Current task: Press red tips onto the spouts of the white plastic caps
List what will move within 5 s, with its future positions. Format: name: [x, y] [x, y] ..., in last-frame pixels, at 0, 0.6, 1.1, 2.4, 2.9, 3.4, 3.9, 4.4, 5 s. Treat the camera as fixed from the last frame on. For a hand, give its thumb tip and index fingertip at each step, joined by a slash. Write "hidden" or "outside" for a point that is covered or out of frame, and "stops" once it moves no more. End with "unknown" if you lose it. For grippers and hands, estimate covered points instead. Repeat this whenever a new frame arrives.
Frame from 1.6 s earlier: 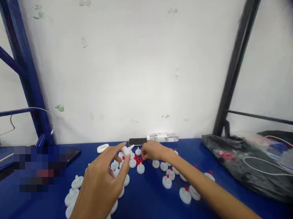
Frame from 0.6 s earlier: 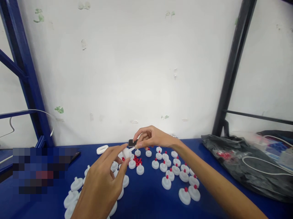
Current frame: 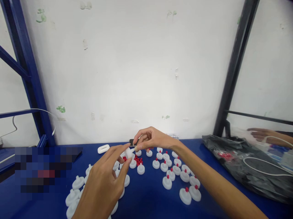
white plastic spout cap: [129, 153] [126, 150] [129, 152] [150, 159] stops
white plastic spout cap: [141, 169] [141, 169] [141, 169] [141, 169] [131, 154] [127, 153] [127, 154] [126, 153] [124, 153]
left hand: [130, 156]/[129, 145] [128, 155]/[125, 143] [130, 158]/[128, 148] [123, 152]/[123, 147] [132, 158]/[127, 150] [131, 156]/[123, 151] [132, 157]/[124, 150] [129, 156]/[124, 148] [128, 153]/[124, 147]
right hand: [138, 149]/[134, 145] [133, 147]/[133, 151] [133, 149]/[133, 153] [143, 154]/[151, 152] [133, 150]/[145, 155] [137, 155]/[139, 156] [144, 164]/[142, 163] [137, 148]/[133, 150] [134, 154]/[130, 146]

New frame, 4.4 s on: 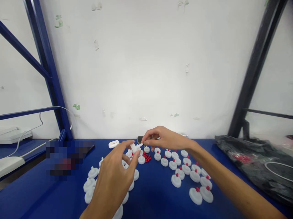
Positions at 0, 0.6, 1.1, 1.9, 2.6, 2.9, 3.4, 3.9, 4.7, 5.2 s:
white plastic spout cap: [136, 148] [134, 148] [137, 148] [135, 146] [138, 148] [137, 148] [150, 160] [152, 164] [156, 170] [156, 170]
white plastic spout cap: [136, 175] [136, 175] [136, 175] [136, 175] [136, 175] [136, 175] [136, 175] [136, 175] [128, 144] [130, 146]
small red tip: [142, 144] hidden hidden hidden hidden hidden hidden hidden [156, 165] [156, 165]
left hand: [138, 151]/[134, 143] [137, 148]/[134, 142] [138, 149]/[139, 141] [139, 150]/[133, 140] [142, 152]/[137, 143] [141, 152]/[135, 143] [130, 144]/[125, 140] [126, 144]/[126, 141] [136, 146]/[129, 137] [135, 147]/[130, 139]
right hand: [146, 144]/[142, 146] [144, 149]/[139, 142] [143, 150]/[139, 142] [140, 140]/[151, 150] [140, 142]/[152, 150] [140, 142]/[152, 151] [146, 157]/[159, 159] [131, 166]/[140, 167] [143, 145]/[144, 148] [152, 157]/[151, 158]

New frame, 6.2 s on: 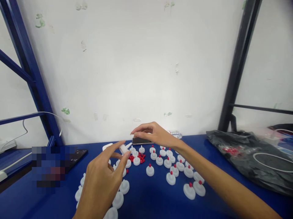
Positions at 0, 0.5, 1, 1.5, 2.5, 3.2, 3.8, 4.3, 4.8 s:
white plastic spout cap: [125, 149] [125, 148] [127, 150] [138, 149] [150, 160] stops
white plastic spout cap: [136, 161] [136, 161] [136, 161] [136, 161] [133, 154] [123, 154] [123, 154] [126, 157] [126, 158]
small red tip: [133, 134] [131, 143] hidden hidden [150, 155] stops
left hand: [129, 151]/[124, 142] [129, 151]/[125, 141] [132, 154]/[127, 140] [130, 150]/[125, 141] [129, 155]/[127, 147] [131, 155]/[126, 149] [131, 156]/[126, 150] [129, 157]/[129, 150] [130, 157]/[132, 150]
right hand: [136, 134]/[131, 135] [132, 145]/[130, 145] [130, 141]/[142, 149] [139, 141]/[152, 146] [132, 151]/[133, 151] [146, 154]/[145, 155] [147, 157]/[147, 158] [134, 149]/[132, 148] [134, 150]/[131, 149]

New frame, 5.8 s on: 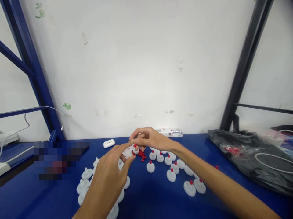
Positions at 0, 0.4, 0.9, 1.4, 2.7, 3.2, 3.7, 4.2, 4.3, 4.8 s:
white plastic spout cap: [128, 152] [127, 150] [127, 145] [126, 150] [157, 157] [160, 163] stops
white plastic spout cap: [127, 182] [127, 182] [127, 182] [127, 182] [127, 182] [134, 176] [133, 153] [124, 147] [126, 149] [126, 150]
small red tip: [134, 145] [133, 143] hidden hidden hidden [162, 158] stops
left hand: [131, 153]/[134, 144] [132, 149]/[131, 141] [132, 150]/[126, 139] [133, 153]/[126, 143] [120, 175]/[123, 179] [128, 167]/[130, 175] [132, 150]/[132, 153] [128, 147]/[128, 140] [130, 147]/[128, 139] [129, 150]/[126, 143]
right hand: [133, 143]/[130, 143] [131, 136]/[142, 147] [132, 136]/[143, 148] [132, 142]/[134, 153] [156, 152]/[165, 155] [156, 155]/[167, 159] [135, 166]/[138, 160] [142, 154]/[142, 156] [143, 159]/[143, 158] [139, 149]/[136, 151]

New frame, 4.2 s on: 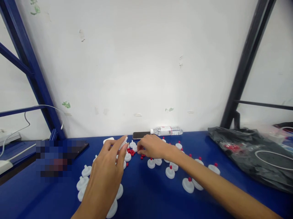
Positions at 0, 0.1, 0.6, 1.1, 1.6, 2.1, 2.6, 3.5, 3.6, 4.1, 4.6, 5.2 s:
white plastic spout cap: [123, 144] [124, 147] [125, 148] [125, 147] [126, 147] [126, 144] [125, 147] [137, 157] [138, 165] [141, 173] stops
white plastic spout cap: [119, 191] [119, 191] [119, 191] [119, 191] [119, 191] [119, 191] [119, 191] [119, 191] [119, 191] [122, 184] [129, 182] [130, 183]
small red tip: hidden hidden hidden [132, 141] hidden hidden hidden hidden hidden [141, 167] stops
left hand: [126, 145]/[127, 137] [128, 145]/[126, 137] [128, 147]/[125, 141] [127, 148]/[124, 140] [130, 148]/[127, 141] [131, 146]/[125, 136] [134, 150]/[127, 140] [114, 163]/[113, 166] [110, 180]/[111, 178] [115, 179]/[120, 175] [124, 173]/[125, 180] [124, 186]/[131, 180]
right hand: [142, 152]/[141, 153] [143, 156]/[142, 156] [138, 146]/[135, 148] [134, 143]/[131, 140] [134, 143]/[131, 141] [131, 137]/[141, 147] [130, 140]/[141, 148] [136, 152]/[150, 155] [136, 161]/[149, 163] [144, 149]/[145, 149] [147, 155]/[146, 155] [144, 147]/[143, 149]

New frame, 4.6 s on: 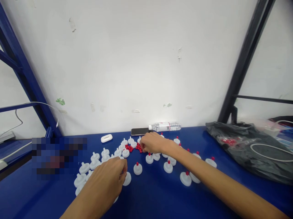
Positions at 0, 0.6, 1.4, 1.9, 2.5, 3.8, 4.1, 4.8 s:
white plastic spout cap: [126, 178] [128, 179] [122, 145] [122, 146] [123, 145] [121, 143] [123, 142] [143, 160]
small red tip: hidden hidden [126, 138] hidden hidden hidden hidden [143, 154]
left hand: [121, 169]/[123, 177] [122, 182]/[128, 176] [121, 147]/[122, 142] [119, 146]/[124, 141] [121, 146]/[125, 139] [128, 144]/[122, 135] [129, 143]/[123, 134] unknown
right hand: [145, 151]/[144, 151] [142, 143]/[140, 145] [130, 139]/[125, 139] [129, 143]/[123, 138] [127, 140]/[123, 136] [127, 134]/[137, 144] [127, 134]/[138, 143] [135, 151]/[151, 150]

